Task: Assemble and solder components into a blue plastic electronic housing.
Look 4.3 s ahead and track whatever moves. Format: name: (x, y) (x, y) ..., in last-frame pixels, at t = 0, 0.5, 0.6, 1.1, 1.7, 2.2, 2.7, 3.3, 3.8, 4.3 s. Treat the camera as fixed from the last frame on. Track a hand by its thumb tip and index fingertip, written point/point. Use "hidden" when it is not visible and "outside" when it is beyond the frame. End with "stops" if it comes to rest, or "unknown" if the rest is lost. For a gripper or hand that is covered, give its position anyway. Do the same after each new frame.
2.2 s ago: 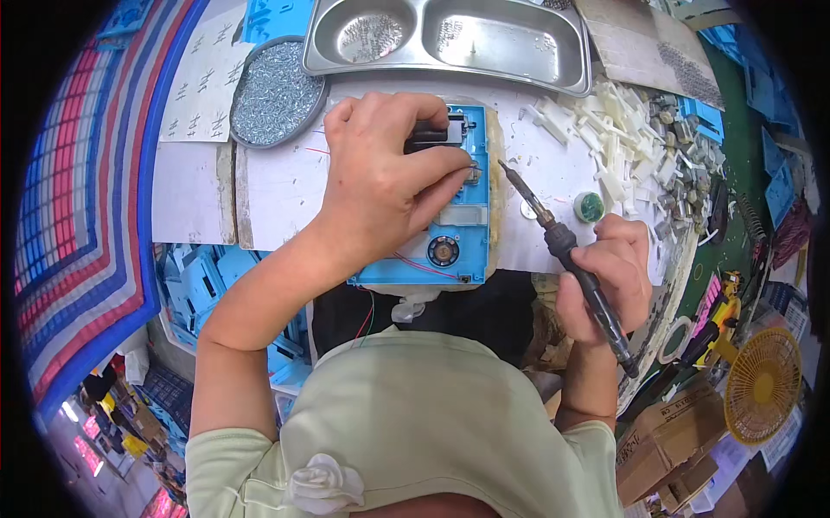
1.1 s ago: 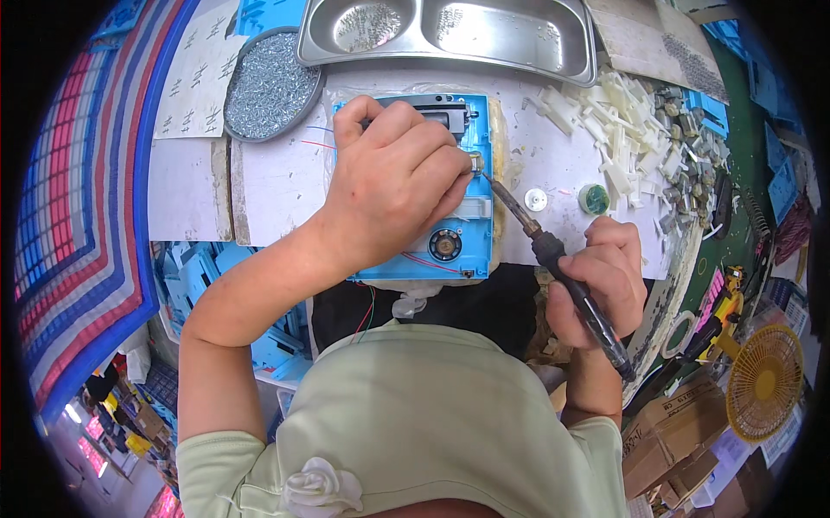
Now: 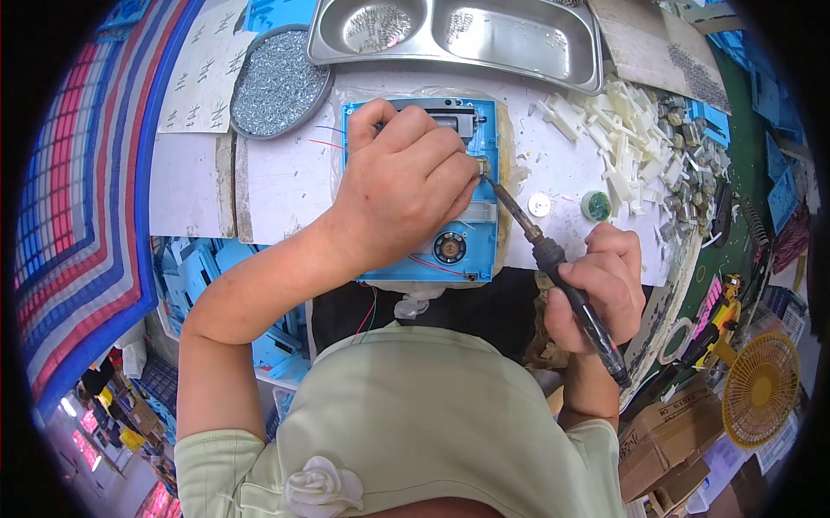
black soldering iron: (560, 269) (558, 266) (560, 267) (568, 274) (567, 273) (566, 273) (570, 272) (581, 248) (468, 97) (480, 116)
thin red wire: (327, 144) (327, 144) (327, 144) (327, 144) (327, 144) (327, 144) (327, 144) hidden hidden (432, 141)
left hand: (461, 177)/(458, 176) (461, 178)/(460, 176) (460, 177)/(460, 174) (462, 179)/(463, 174) (462, 177)/(462, 175) (458, 179)/(467, 170) (459, 181)/(471, 170) (384, 165)/(387, 146) (426, 158)/(424, 149) (414, 158)/(414, 148)

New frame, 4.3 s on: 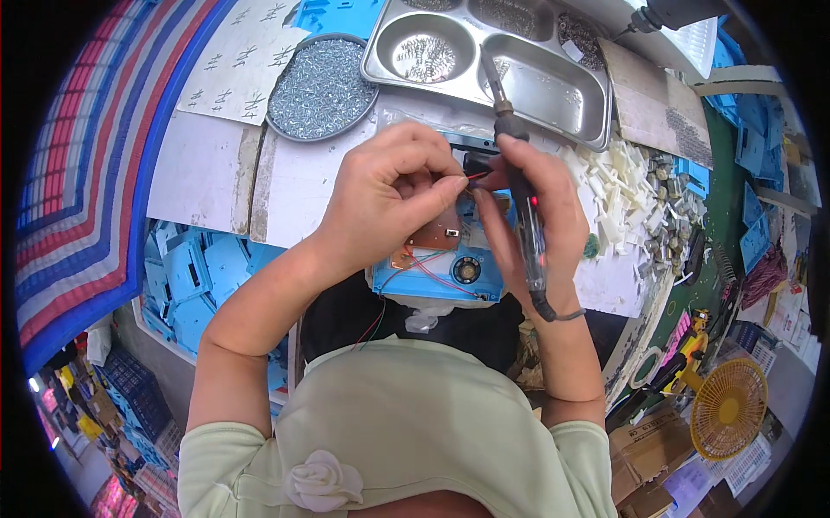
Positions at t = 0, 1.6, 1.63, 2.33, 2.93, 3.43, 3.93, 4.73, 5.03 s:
black soldering iron: (517, 162) (540, 261) (540, 261) (533, 255) (539, 256) (561, 268) (594, 256) (559, 308) (557, 306)
thin red wire: (477, 176) (453, 178) (453, 178) (448, 180) stops
right hand: (484, 193)/(509, 141) (521, 262)/(535, 252) (521, 262)/(535, 251) (516, 253)/(527, 240) (520, 257)/(539, 238) (544, 272)/(566, 253) (564, 270)/(598, 246) (547, 316)/(555, 293) (543, 314)/(549, 291)

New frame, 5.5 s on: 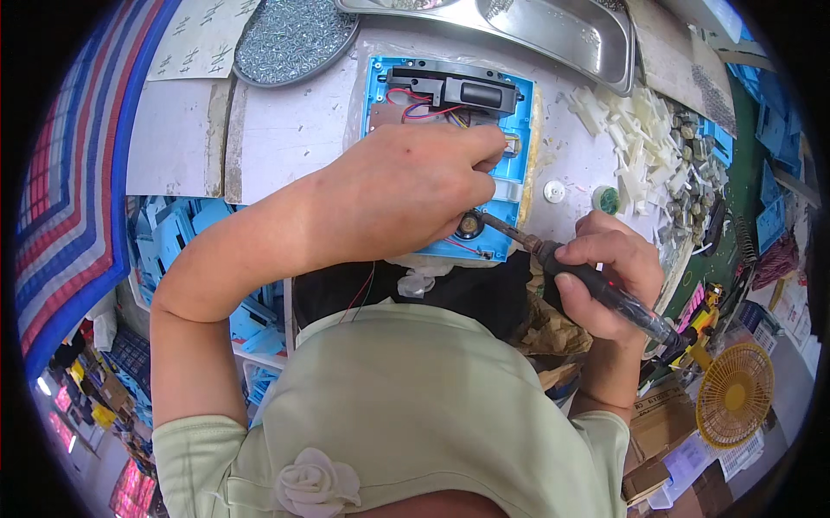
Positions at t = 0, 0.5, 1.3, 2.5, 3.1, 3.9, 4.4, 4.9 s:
black soldering iron: (573, 268) (590, 284) (615, 271) (583, 270) (642, 293) (748, 256) stops
left hand: (446, 207)/(460, 196) (451, 204)/(460, 194) (455, 205)/(464, 195) (456, 204)/(459, 198) (438, 208)/(448, 198) (417, 205)/(446, 192) (438, 182)/(468, 164) (462, 170)/(489, 145)
right hand: (554, 276)/(562, 251) (570, 289)/(587, 261) (595, 283)/(614, 252) (563, 267)/(576, 245) (640, 295)/(648, 273) (728, 286)/(725, 264) (514, 147)/(534, 152) (525, 151)/(532, 151)

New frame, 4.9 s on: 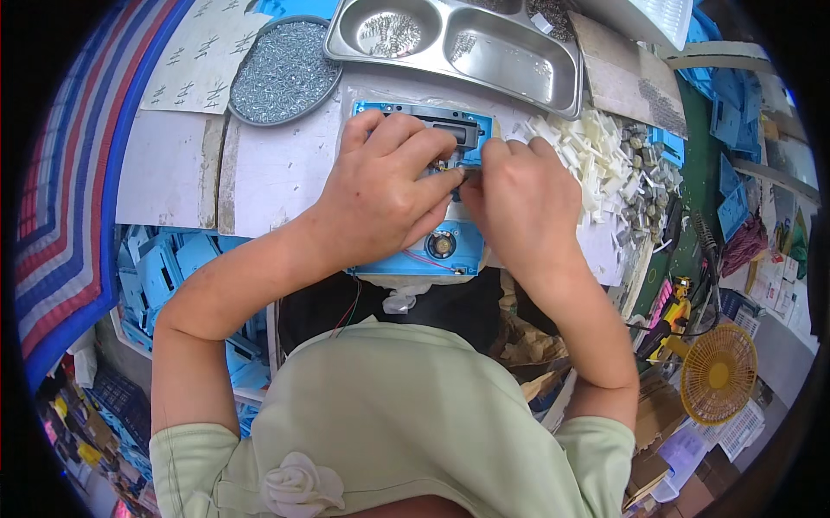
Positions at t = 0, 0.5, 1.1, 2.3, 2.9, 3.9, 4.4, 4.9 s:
blue plastic housing cover: hidden hidden hidden (784, 191) (450, 123) (420, 186) (427, 180) (431, 184)
left hand: (433, 199)/(455, 175) (436, 197)/(452, 168) (418, 195)/(443, 161) (432, 197)/(463, 161) (395, 147)/(378, 82) (364, 251)/(347, 189) (288, 103)/(282, 78) (364, 281)/(378, 209)
right hand: (487, 177)/(493, 177) (468, 184)/(491, 171) (469, 171)/(486, 166) (802, 222)/(806, 197) (509, 201)/(547, 124) (467, 242)/(473, 174) (474, 234)/(477, 172) (465, 231)/(465, 174)

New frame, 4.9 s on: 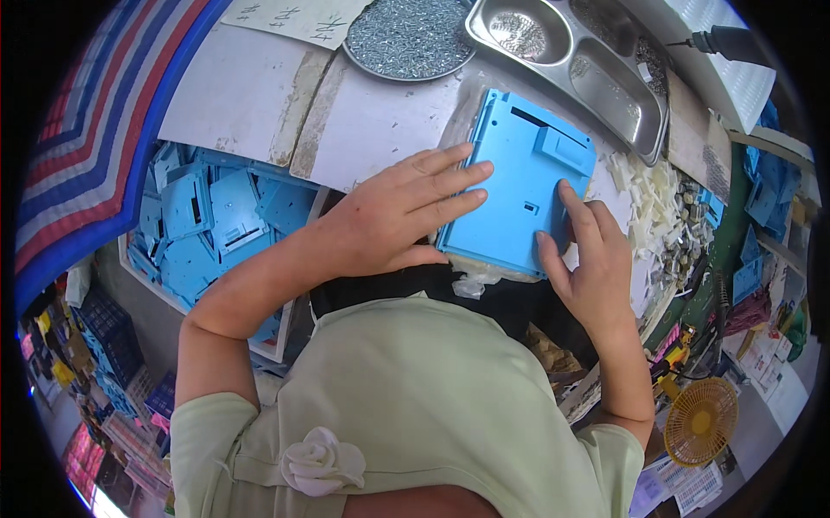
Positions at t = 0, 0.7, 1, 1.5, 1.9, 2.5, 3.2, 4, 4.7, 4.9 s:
left hand: (441, 258)/(485, 194) (391, 55)/(385, 45) (404, 45)/(398, 41) (407, 31)/(392, 30) (453, 101)/(449, 96) (473, 110)/(478, 103) (532, 178)/(545, 171) (394, 49)/(384, 41) (385, 29)/(368, 30) (394, 18)/(360, 27)
right hand: (543, 237)/(562, 187) (562, 192)/(564, 182) (437, 43)/(441, 35) (525, 53)/(528, 44) (607, 154)/(606, 148) (593, 143)/(591, 137) (608, 163)/(608, 154) (522, 59)/(526, 48) (530, 51)/(530, 37) (554, 248)/(566, 235)

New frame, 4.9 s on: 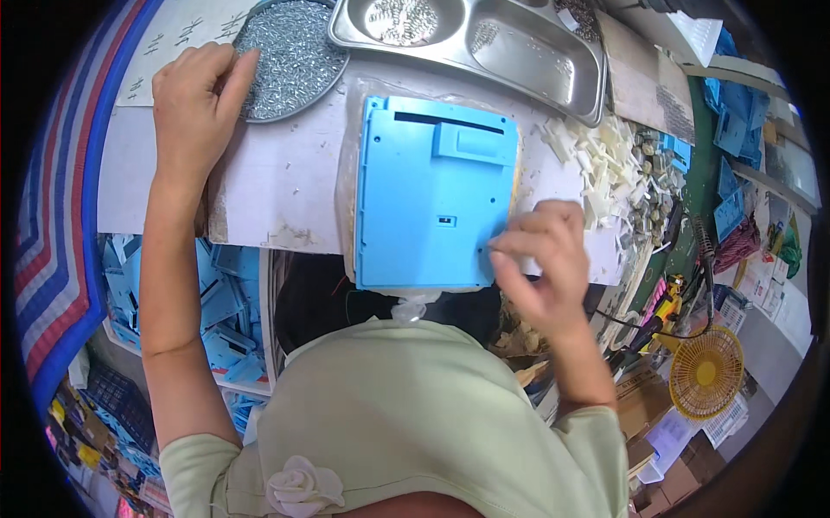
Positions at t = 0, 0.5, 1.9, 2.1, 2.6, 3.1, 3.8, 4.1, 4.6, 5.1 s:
gray electric screwdriver: hidden hidden (691, 107) (713, 140) (710, 165) (698, 364) (698, 365) (691, 360) (693, 374) (670, 380)
left hand: (255, 54)/(225, 77) (255, 133)/(251, 136) (365, 151)/(342, 158) (392, 136)/(359, 144) (390, 146)/(348, 152) (427, 231)/(449, 235) (443, 271)/(455, 264) (465, 277)/(475, 278) (472, 280)/(481, 277) (441, 250)/(449, 241)
right hand: (489, 251)/(496, 238) (478, 277)/(482, 245) (530, 65)/outside (666, 121)/outside (718, 205)/(709, 65) (652, 496)/(737, 463) (664, 479)/(734, 438) (674, 447)/(738, 409) (678, 452)/(728, 418) (645, 420)/(677, 377)

